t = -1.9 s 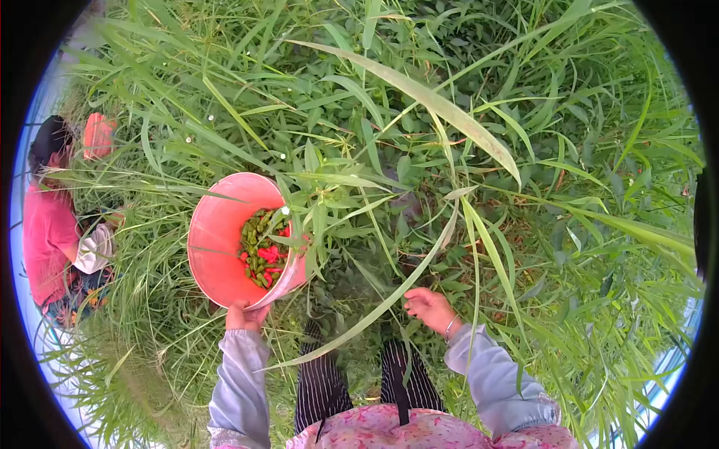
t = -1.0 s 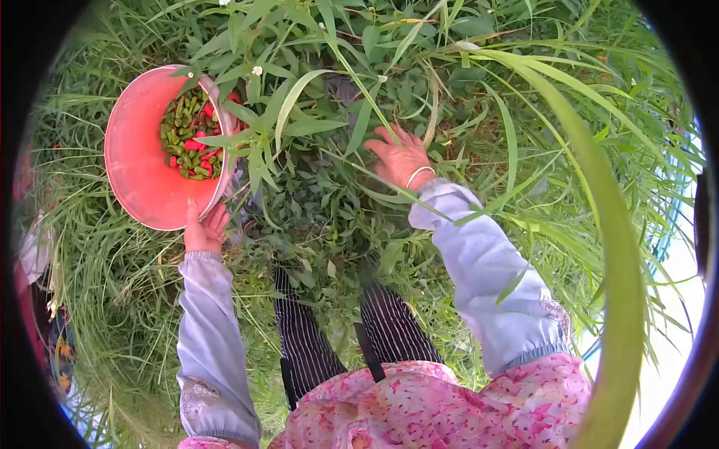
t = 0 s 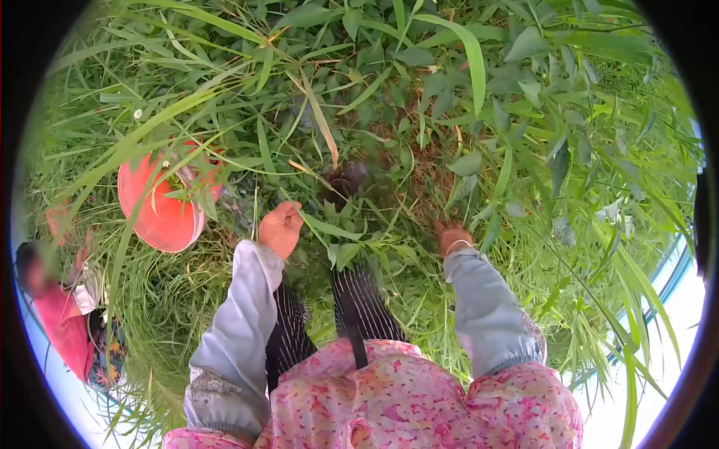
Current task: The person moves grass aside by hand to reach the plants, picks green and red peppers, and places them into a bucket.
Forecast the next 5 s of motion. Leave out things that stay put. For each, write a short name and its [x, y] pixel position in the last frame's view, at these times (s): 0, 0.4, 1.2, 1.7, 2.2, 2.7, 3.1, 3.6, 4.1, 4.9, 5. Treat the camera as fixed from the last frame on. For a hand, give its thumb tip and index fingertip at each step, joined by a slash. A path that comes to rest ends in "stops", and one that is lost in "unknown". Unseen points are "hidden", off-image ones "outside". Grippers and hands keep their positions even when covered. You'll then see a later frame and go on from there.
left hand: [300, 215]/[300, 207] [350, 168]/[357, 157] [392, 192]/[393, 182] [387, 197]/[388, 195] [362, 190]/[365, 188] [382, 159]/[383, 156] [369, 171]/[372, 166] [293, 211]/[294, 203] [186, 241]/[186, 227] [152, 165]/[166, 108] [138, 179]/[145, 131]
right hand: [445, 239]/[437, 219] [446, 248]/[436, 223] [439, 246]/[433, 221] [439, 244]/[433, 219] [439, 243]/[432, 219] [439, 241]/[432, 220] [439, 243]/[434, 219] [427, 252]/[423, 228] [383, 280]/[383, 261] [350, 312]/[350, 296] [347, 319]/[348, 303]

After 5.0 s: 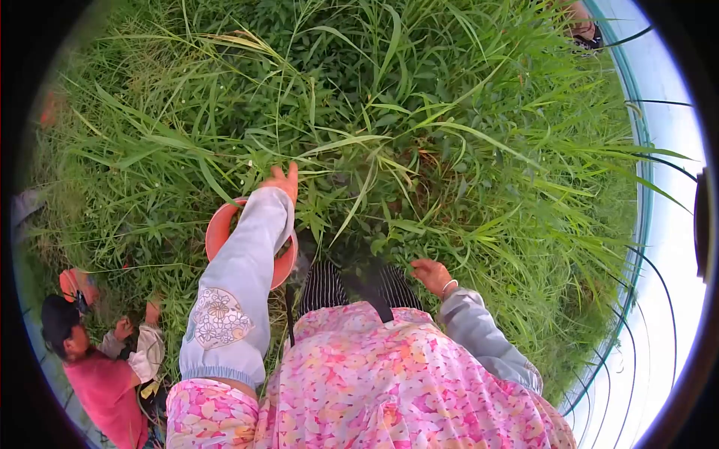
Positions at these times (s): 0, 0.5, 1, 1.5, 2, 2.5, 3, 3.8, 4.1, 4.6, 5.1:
left hand: [285, 193]/[288, 167] [268, 225]/[266, 211] [272, 247]/[266, 234] [350, 246]/[354, 233] [373, 108]/[367, 98] [401, 181]/[405, 176] [333, 140]/[333, 136] [420, 167]/[413, 166] [436, 180]/[431, 179] [434, 154]/[438, 147] [438, 176]/[437, 176]
right hand: [416, 271]/[412, 265] [408, 261]/[405, 256] [458, 228]/[454, 220] [384, 169]/[372, 160] [455, 110]/[456, 86] [462, 197]/[465, 192] [458, 206]/[449, 188] [448, 208]/[441, 191] [447, 210]/[441, 193] [451, 206]/[446, 189] [414, 141]/[410, 139]

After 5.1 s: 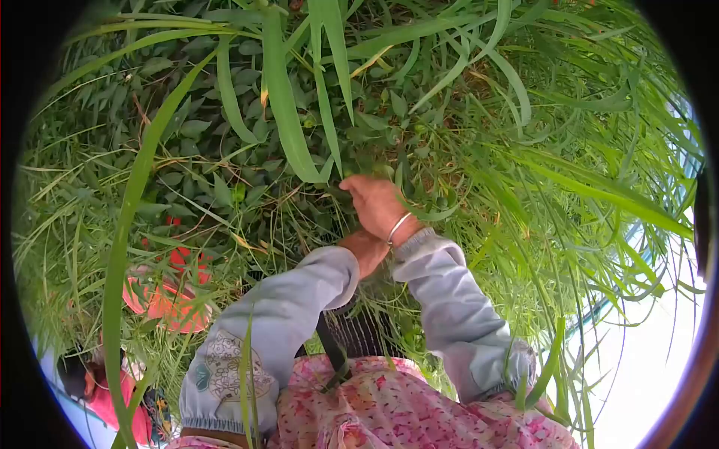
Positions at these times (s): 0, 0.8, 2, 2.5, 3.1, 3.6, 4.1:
handful of green peppers: hidden [298, 178] [314, 167] [233, 194] [241, 204] [251, 220] [310, 106]
left hand: [387, 252]/[388, 240] [306, 178]/[309, 170] [316, 175]/[309, 166] [239, 201]/[229, 198] [243, 213]/[235, 198] [256, 214]/[258, 205] [321, 118]/[332, 92]
right hand: [355, 194]/[349, 185] [347, 188]/[348, 176] [339, 198]/[337, 185] [338, 197]/[336, 184] [293, 202]/[286, 191] [290, 207]/[276, 183] [297, 229]/[283, 217]

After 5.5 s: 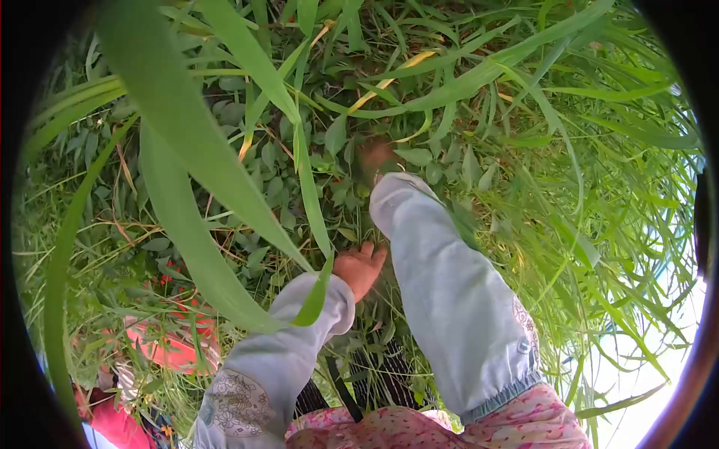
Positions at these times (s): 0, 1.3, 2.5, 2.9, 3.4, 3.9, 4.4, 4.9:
handful of green peppers: hidden hidden [322, 276] [325, 300] [295, 325] hidden hidden hidden
leafy pepper branch: hidden [394, 178] [355, 240] [324, 253] [310, 252] [319, 269] [325, 274] [331, 278]
left hand: [366, 265]/[377, 247] [364, 273]/[379, 252] [341, 283]/[333, 281] [335, 282]/[332, 274] [312, 334]/[306, 319] [174, 360]/[162, 349] [284, 280]/[281, 254] [302, 341]/[297, 329]
right hand: [357, 161]/[367, 150] [441, 164]/[441, 158] [376, 275]/[370, 263] [360, 284]/[350, 277] [349, 288]/[337, 280] [358, 291]/[343, 286] [365, 297]/[351, 290] [366, 291]/[352, 288]

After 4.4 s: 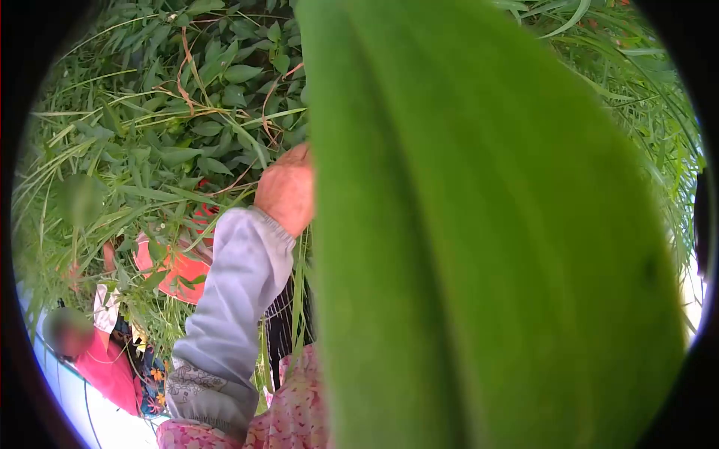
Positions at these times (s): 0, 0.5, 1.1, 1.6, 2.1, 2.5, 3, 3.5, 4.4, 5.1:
handful of green peppers: hidden hidden [368, 195] [387, 149] [403, 109] [401, 114] [371, 126] [363, 142] hidden hidden
leafy pepper branch: [356, 179] [362, 182] [377, 169] [376, 168] [383, 176] [393, 178] [403, 177] [406, 172] hidden hidden
left hand: [320, 174]/[322, 148] [331, 231]/[328, 219] [370, 207]/[373, 198] [369, 218]/[364, 206] [409, 115]/[399, 99] [403, 124]/[395, 103] [384, 119]/[382, 114] [371, 153]/[376, 140] [406, 206]/[406, 191] [267, 93]/[263, 75]
right hand: [392, 205]/[380, 195] [393, 199]/[381, 193] [398, 204]/[388, 198] [396, 201]/[389, 194] [399, 201]/[393, 194] [407, 202]/[401, 191] [440, 196]/[448, 172] [454, 186]/[454, 173] [346, 59]/[344, 41] [496, 64]/[523, 58]

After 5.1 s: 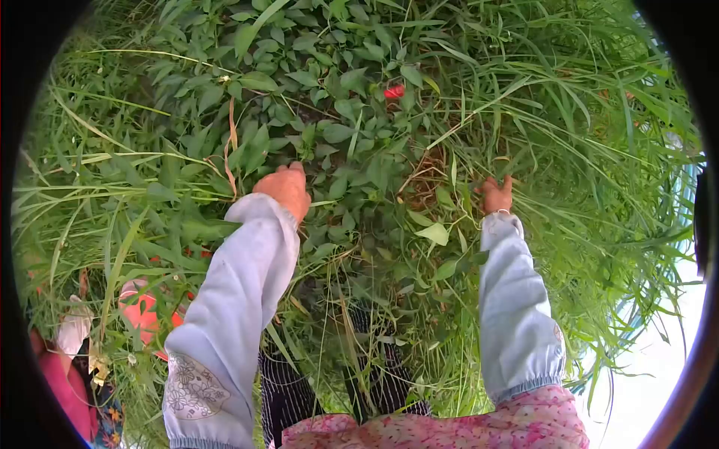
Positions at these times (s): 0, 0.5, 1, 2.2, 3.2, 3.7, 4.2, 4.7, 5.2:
handful of green peppers: hidden [305, 236] [354, 209] hidden hidden hidden [334, 274] [291, 321] hidden
plump green pepper: hidden hidden hidden hidden [472, 235] [420, 239] [371, 242] [377, 262] [378, 267]
leafy branch with green peppers: hidden hidden hidden hidden hidden [369, 161] [329, 190] [324, 236] [322, 241]
left hand: [295, 194]/[293, 174] [309, 247]/[303, 229] [365, 198]/[349, 172] [391, 256]/[393, 234] [375, 259]/[385, 235] [380, 266]/[373, 256] [346, 281]/[351, 270] [292, 315]/[298, 303] [157, 349]/[152, 342]
right hand: [484, 183]/[507, 174] [470, 218]/[474, 206] [415, 232]/[398, 221] [418, 194]/[416, 191] [475, 225]/[465, 219] [376, 188]/[375, 182] [370, 254]/[364, 241] [367, 272]/[364, 249] [370, 277]/[367, 253]

